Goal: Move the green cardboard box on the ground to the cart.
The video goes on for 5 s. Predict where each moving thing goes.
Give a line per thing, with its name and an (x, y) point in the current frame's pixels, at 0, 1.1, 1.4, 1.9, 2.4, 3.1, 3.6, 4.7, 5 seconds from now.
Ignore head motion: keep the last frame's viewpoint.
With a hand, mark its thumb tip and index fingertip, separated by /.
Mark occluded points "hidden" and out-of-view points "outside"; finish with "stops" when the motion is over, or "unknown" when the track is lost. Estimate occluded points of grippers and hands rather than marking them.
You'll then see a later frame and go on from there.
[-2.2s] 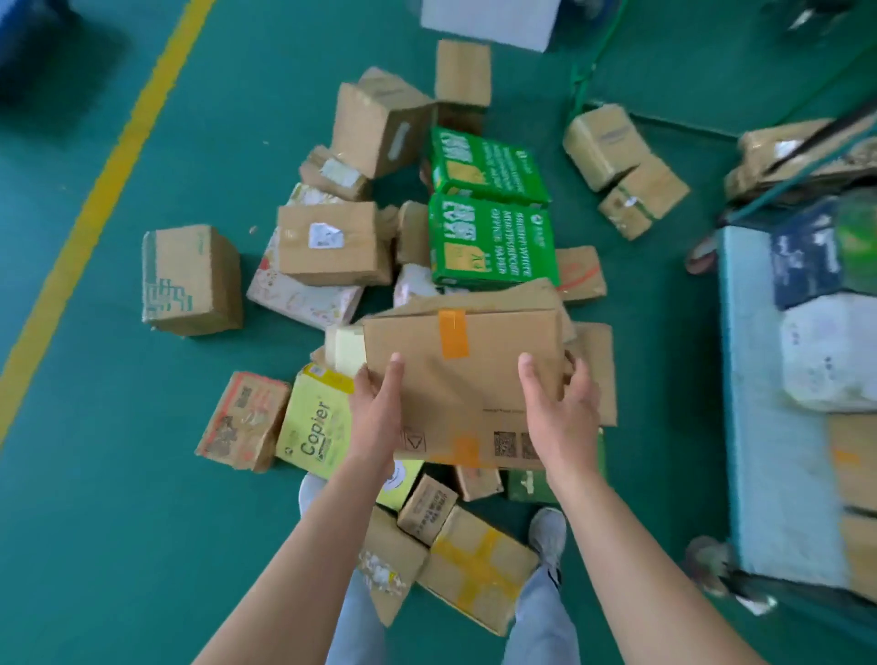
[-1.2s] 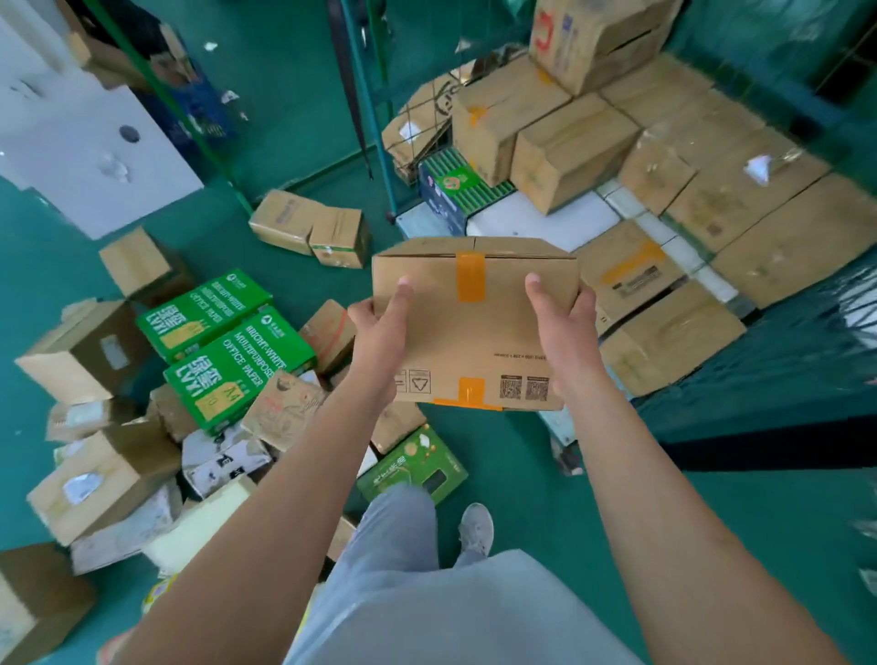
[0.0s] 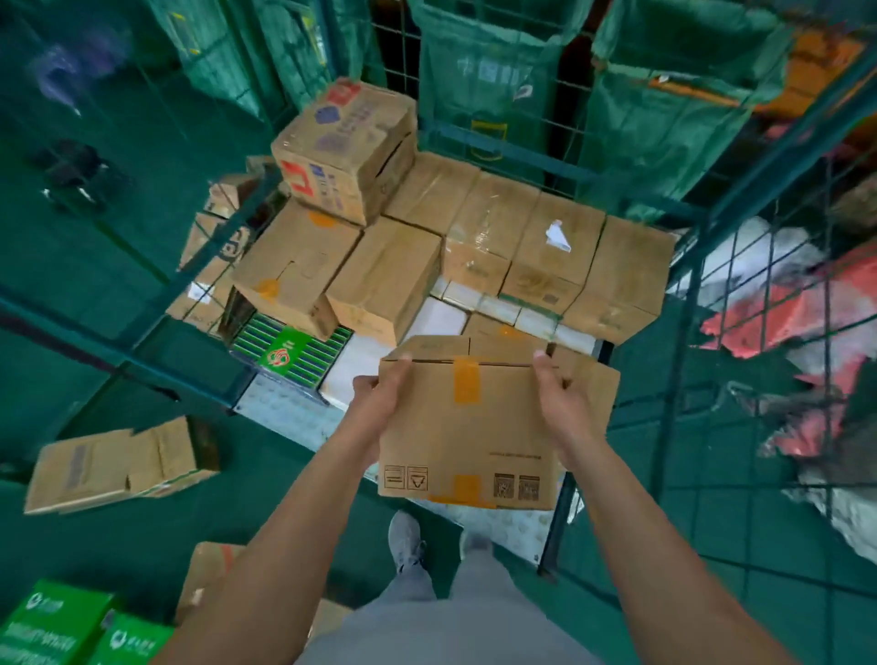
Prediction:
cardboard box with orange tape tabs: (466, 422) (460, 304) (463, 286) (463, 290) (463, 285) (461, 304) (461, 304) hidden hidden
left hand: (405, 355)/(388, 379) (407, 309)/(408, 311) (424, 324)/(404, 311) (424, 325)/(412, 309) (438, 328)/(418, 314) (381, 377)/(350, 369) (238, 439)/(212, 442) outside outside
right hand: (543, 346)/(565, 375) (496, 333)/(507, 343) (479, 340)/(501, 340) (475, 326)/(501, 330) (485, 328)/(513, 346) (434, 361)/(448, 360) (286, 388)/(301, 389) outside outside

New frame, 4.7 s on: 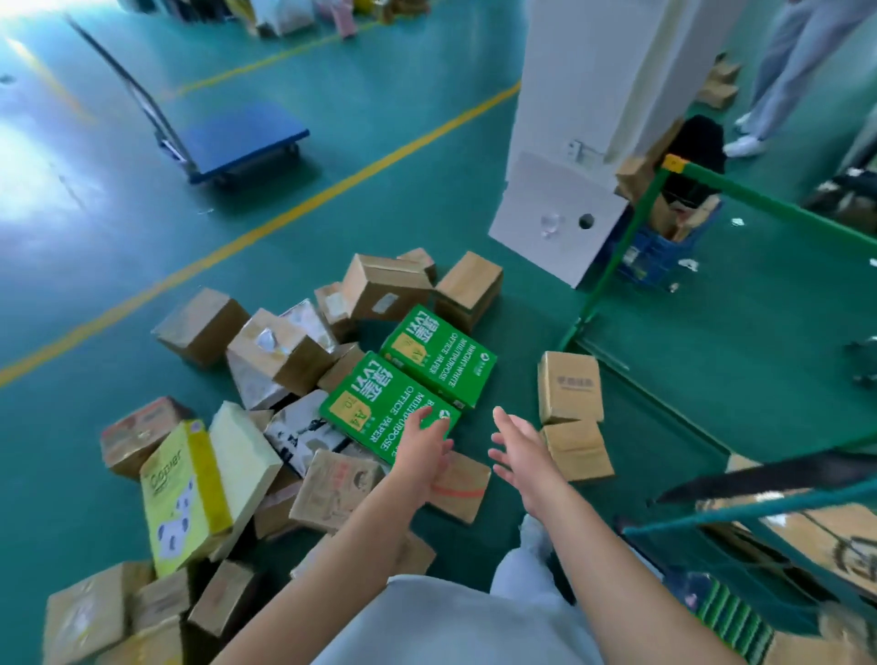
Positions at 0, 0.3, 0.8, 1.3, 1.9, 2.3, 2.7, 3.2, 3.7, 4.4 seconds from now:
left hand: (445, 423)/(434, 411) (492, 365)/(478, 360) (527, 320)/(507, 320) (501, 252)/(486, 255) (451, 207)/(439, 215) (418, 192)/(407, 204) (406, 227)/(397, 237) (393, 257)/(384, 262) (377, 272)/(364, 271) (357, 275)/(342, 294)
right hand: (498, 407)/(497, 416) (540, 335)/(535, 347) (573, 294)/(570, 307) (548, 228)/(545, 243) (492, 180)/(492, 196) (449, 169)/(450, 186) (440, 203)/(444, 213) (427, 248)/(433, 260) (413, 267)/(421, 276) (398, 242)/(408, 243)

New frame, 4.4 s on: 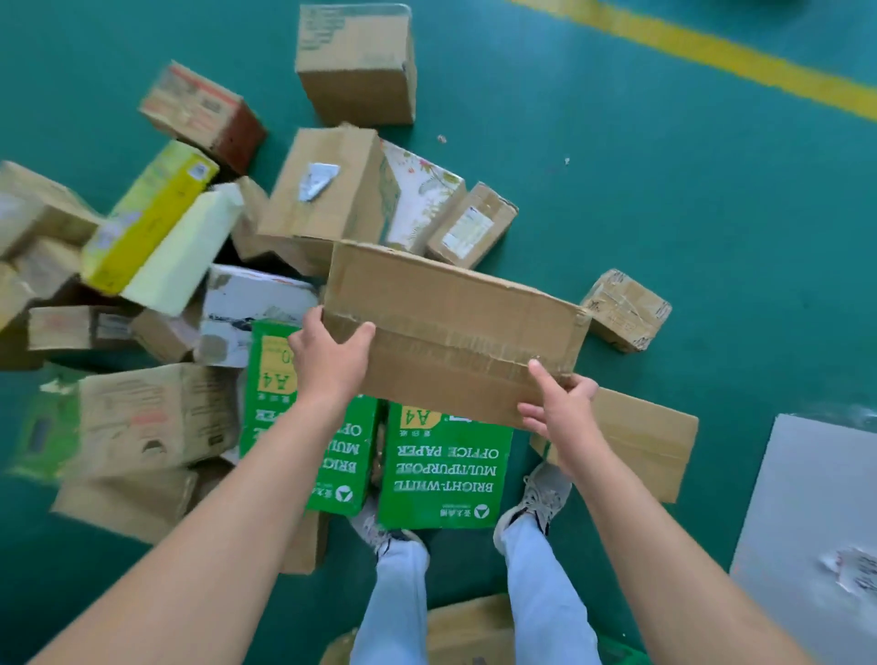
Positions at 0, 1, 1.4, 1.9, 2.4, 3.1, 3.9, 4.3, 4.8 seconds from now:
long plain brown cardboard box: (452, 336) outside outside outside outside outside outside outside outside
right hand: (532, 359)/(563, 369) outside unknown

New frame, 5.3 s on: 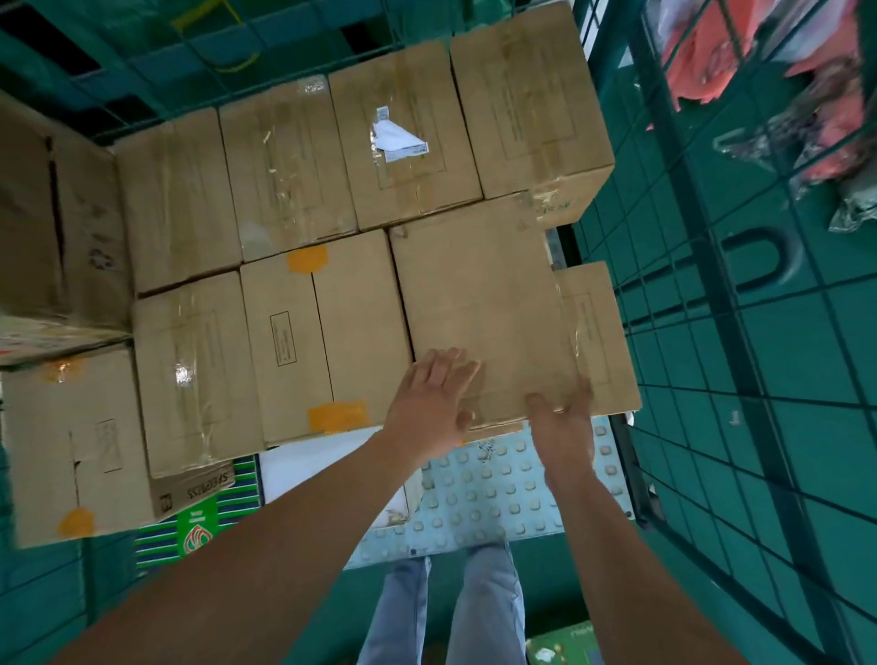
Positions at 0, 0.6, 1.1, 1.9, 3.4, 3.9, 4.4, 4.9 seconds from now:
left hand: (469, 408)/(471, 355) (486, 416)/(466, 368) (502, 551)/(478, 504) outside outside outside outside outside
right hand: (535, 399)/(587, 378) (544, 410)/(590, 376) (573, 593)/(628, 571) outside outside outside outside outside

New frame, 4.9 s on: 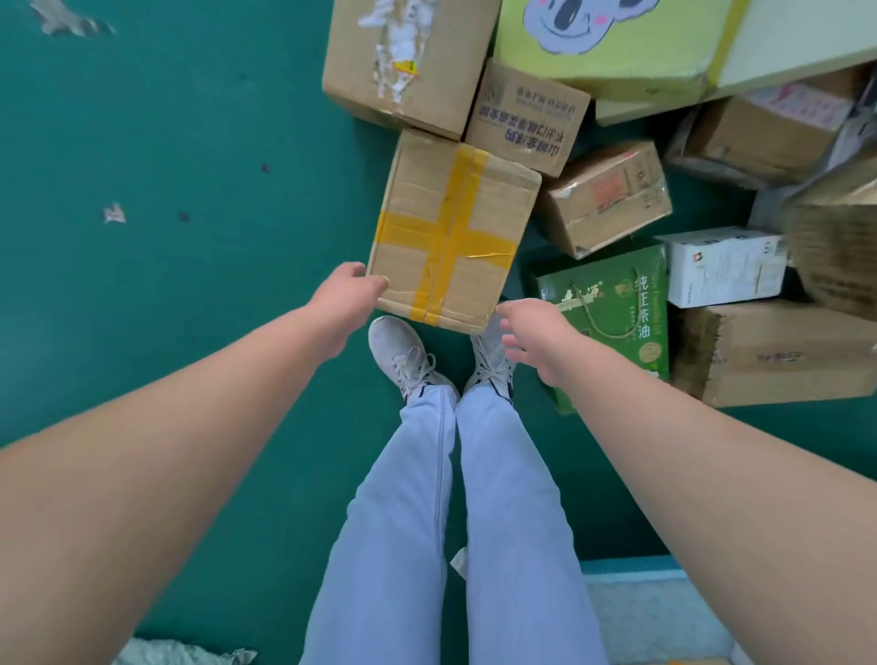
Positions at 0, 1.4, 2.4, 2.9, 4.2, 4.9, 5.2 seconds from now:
cardboard box with yellow tape cross: (452, 230) outside outside outside outside outside outside

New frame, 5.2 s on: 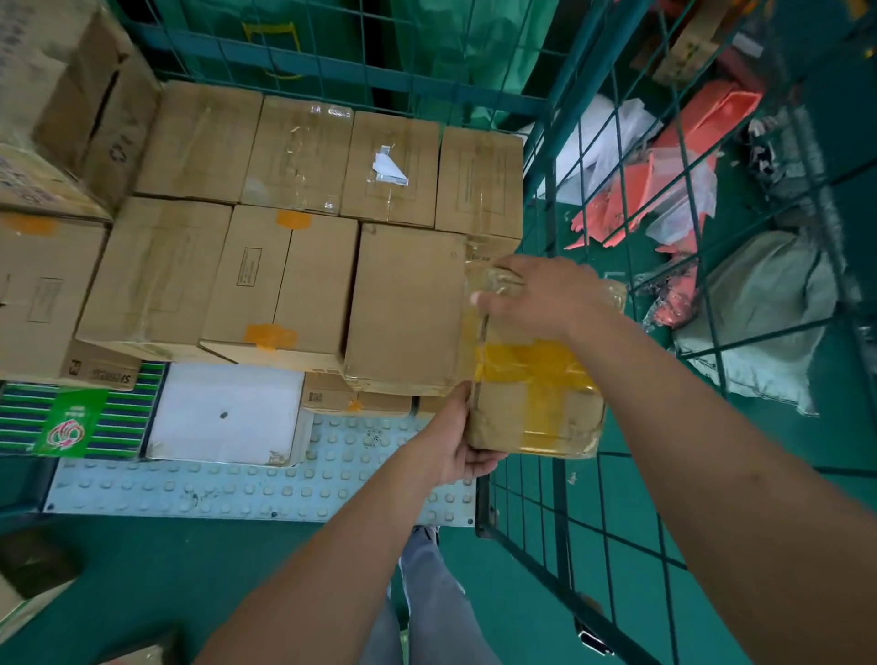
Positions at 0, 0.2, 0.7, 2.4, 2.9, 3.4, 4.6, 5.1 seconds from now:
cardboard box with yellow tape cross: (537, 363) (541, 340) (537, 316) (494, 344) (513, 356) (506, 355) (503, 302) (501, 305)
left hand: (471, 380)/(504, 428) (479, 364)/(511, 407) (461, 361)/(482, 394) unknown
right hand: (474, 291)/(497, 259) (478, 270)/(500, 239) (474, 243)/(503, 219) (495, 307)/(534, 284) (543, 296)/(567, 283) (536, 333)/(554, 324) (491, 362)/(490, 361) (510, 358)/(490, 370)

